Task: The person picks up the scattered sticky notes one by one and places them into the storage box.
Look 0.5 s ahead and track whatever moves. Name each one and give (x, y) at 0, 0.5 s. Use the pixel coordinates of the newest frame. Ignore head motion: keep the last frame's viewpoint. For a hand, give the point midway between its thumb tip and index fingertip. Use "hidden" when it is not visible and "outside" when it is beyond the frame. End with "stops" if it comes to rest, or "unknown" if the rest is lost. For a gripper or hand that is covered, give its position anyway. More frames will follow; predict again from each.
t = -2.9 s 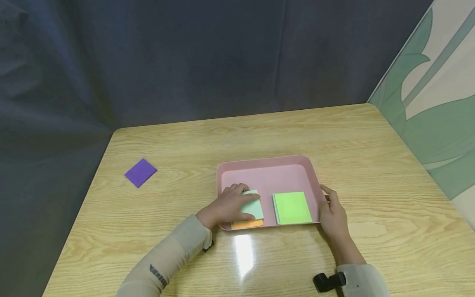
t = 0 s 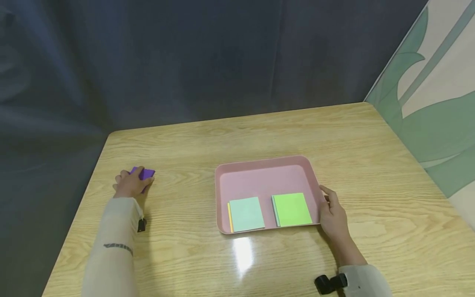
purple sticky note pad: (141, 177) (149, 182)

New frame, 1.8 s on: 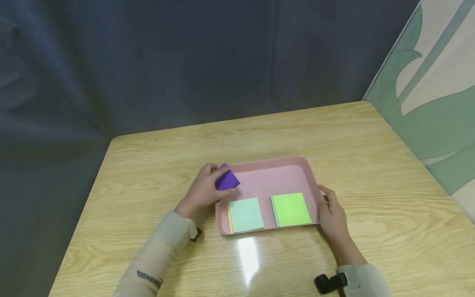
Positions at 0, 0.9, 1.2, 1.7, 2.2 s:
purple sticky note pad: (226, 179) (245, 197) (249, 205) (250, 209) (250, 211)
left hand: (237, 179) (257, 201) (262, 209) (264, 213) (264, 214)

